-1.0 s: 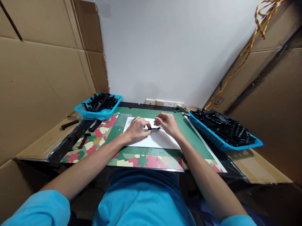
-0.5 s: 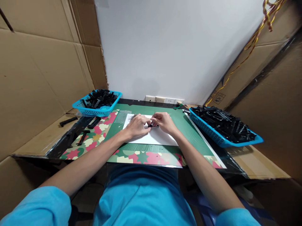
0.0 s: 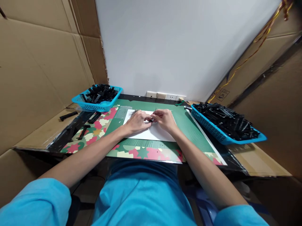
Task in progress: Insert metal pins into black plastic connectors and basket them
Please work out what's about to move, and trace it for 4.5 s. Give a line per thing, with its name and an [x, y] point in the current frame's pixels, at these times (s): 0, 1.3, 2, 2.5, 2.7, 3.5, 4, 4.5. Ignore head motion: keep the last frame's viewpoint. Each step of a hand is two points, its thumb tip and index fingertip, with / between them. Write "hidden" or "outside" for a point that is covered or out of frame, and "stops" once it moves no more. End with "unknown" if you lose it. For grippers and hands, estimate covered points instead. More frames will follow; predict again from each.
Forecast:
black plastic connector: hidden [149, 112] [151, 117] [148, 119] stops
right hand: [152, 115]/[153, 118] [164, 119]/[164, 120] [158, 117]/[158, 117] [152, 125]/[152, 124] [151, 126]/[151, 126] stops

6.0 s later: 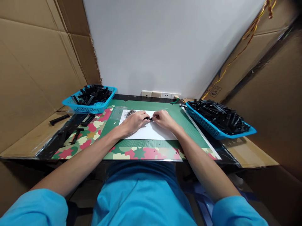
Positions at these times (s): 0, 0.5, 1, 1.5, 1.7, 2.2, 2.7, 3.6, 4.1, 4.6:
black plastic connector: [148, 119] [148, 118] [147, 118] [147, 118] [146, 119] [146, 119] [146, 120] [177, 108] hidden hidden
left hand: [149, 120]/[150, 120] [149, 120]/[151, 120] [149, 120]/[151, 120] [149, 120]/[151, 120] [149, 120]/[151, 120] [147, 122]/[152, 120] [147, 122]/[151, 121] [177, 111]/[179, 108] [243, 121]/[240, 117] [216, 116]/[222, 115]
right hand: [153, 118]/[153, 120] [156, 118]/[155, 121] [155, 119]/[154, 120] [156, 117]/[154, 119] [157, 111]/[154, 113] [152, 110]/[154, 113] [151, 112]/[153, 115] [157, 106]/[155, 110] [150, 111]/[149, 113] unknown

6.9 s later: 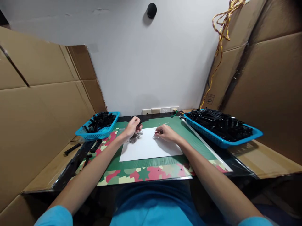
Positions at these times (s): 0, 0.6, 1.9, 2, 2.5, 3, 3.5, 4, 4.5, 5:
black plastic connector: [142, 122] [144, 128] [148, 132] [148, 132] [147, 130] [148, 131] [147, 130] [151, 135] [152, 138] [151, 139]
left hand: [141, 118]/[138, 122] [145, 130]/[144, 128] [150, 136]/[151, 137] [151, 136]/[151, 137] [149, 133]/[150, 136] [149, 133]/[149, 137] [148, 132]/[148, 136] [151, 135]/[151, 133] [152, 139]/[154, 142] [152, 139]/[152, 144]
right hand: [155, 135]/[156, 136] [156, 139]/[155, 139] [153, 134]/[153, 135] [152, 134]/[153, 135] [150, 133]/[151, 134] [149, 134]/[149, 133] [149, 132]/[149, 134] [156, 133]/[159, 136] [157, 135]/[160, 138] [158, 135]/[160, 138]

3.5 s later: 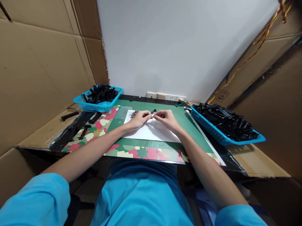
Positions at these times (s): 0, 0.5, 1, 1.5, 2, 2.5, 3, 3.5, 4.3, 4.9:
black plastic connector: [152, 113] [155, 119] [156, 122] stops
left hand: [154, 115]/[152, 119] [156, 119]/[155, 117] [157, 122]/[156, 126] [157, 122]/[155, 127] [157, 124]/[156, 127] [157, 123]/[156, 125] [157, 122]/[157, 126] [156, 124]/[155, 127] [156, 123]/[152, 128] [156, 121]/[151, 127]
right hand: [154, 115]/[153, 117] [160, 117]/[163, 121] [160, 120]/[163, 123] [161, 120]/[163, 123] [160, 120]/[162, 123] [160, 120]/[161, 122] [161, 120]/[161, 121] [160, 120]/[160, 122] [164, 111]/[163, 114] [158, 110]/[162, 115]

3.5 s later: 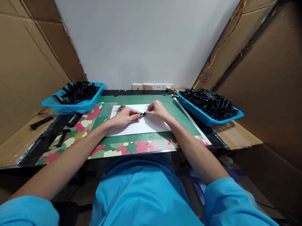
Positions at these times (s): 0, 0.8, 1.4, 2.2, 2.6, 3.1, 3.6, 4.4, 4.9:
black plastic connector: [142, 115] [142, 115] [141, 114] [142, 114] [126, 96] [117, 93] [119, 94] [118, 99] [126, 99]
left hand: [143, 117]/[142, 120] [142, 116]/[139, 121] [142, 114]/[138, 121] [142, 114]/[138, 122] [128, 97]/[130, 94] [119, 94]/[118, 91] [120, 95]/[121, 93] [123, 96]/[127, 98] [130, 102]/[130, 104]
right hand: [148, 112]/[148, 114] [149, 101]/[149, 105] [144, 102]/[148, 106] [146, 103]/[148, 107] [143, 101]/[141, 105] [127, 113]/[127, 113] [122, 118]/[124, 119] [124, 110]/[125, 108] [130, 101]/[133, 101]

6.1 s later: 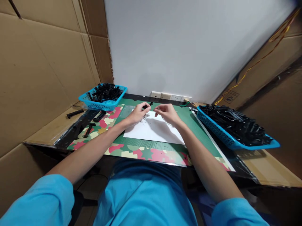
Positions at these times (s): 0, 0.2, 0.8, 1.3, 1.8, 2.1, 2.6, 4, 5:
black plastic connector: [148, 105] [146, 104] [147, 105] [150, 106] [150, 106] [150, 105] [151, 108] [153, 104] [152, 110]
left hand: [152, 107]/[150, 109] [150, 105]/[149, 108] [151, 108]/[150, 110] [154, 108]/[152, 110] [153, 108]/[151, 110] [154, 108]/[151, 110] [154, 108]/[153, 112] [154, 111]/[153, 103] [153, 108]/[154, 114]
right hand: [154, 110]/[153, 113] [152, 119]/[153, 120] [152, 116]/[153, 117] [153, 107]/[153, 108] [153, 108]/[152, 108] [154, 106]/[153, 107] [155, 109]/[155, 110] [155, 111]/[153, 115] [154, 110]/[151, 110]

